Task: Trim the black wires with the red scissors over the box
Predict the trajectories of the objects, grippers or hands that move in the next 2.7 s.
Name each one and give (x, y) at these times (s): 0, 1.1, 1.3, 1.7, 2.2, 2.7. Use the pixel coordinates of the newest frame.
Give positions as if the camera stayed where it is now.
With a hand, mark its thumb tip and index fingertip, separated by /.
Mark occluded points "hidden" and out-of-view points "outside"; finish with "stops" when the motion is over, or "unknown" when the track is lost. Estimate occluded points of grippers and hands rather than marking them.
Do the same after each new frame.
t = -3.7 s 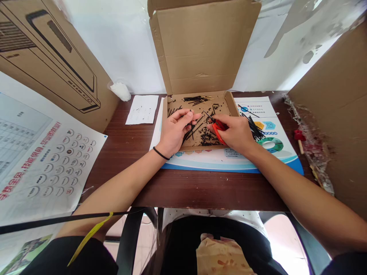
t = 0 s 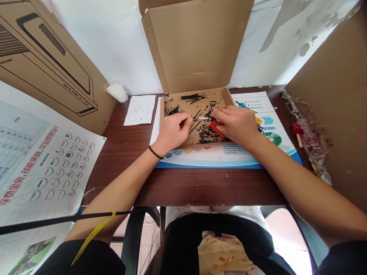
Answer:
red scissors: (213, 122) (211, 124) (211, 124) (212, 124) (219, 119) (220, 117)
thin black wire: (193, 121) (194, 123) (194, 123) (195, 123) (199, 120) (201, 122)
left hand: (191, 121)/(192, 128) (192, 121)/(194, 128) (192, 120)/(194, 128) (193, 122)/(195, 129) (198, 120)/(199, 127) (203, 121)/(203, 130)
right hand: (215, 120)/(213, 119) (214, 119)/(213, 123) (212, 120)/(214, 124) (209, 122)/(215, 123) (201, 121)/(208, 117) (202, 119)/(208, 113)

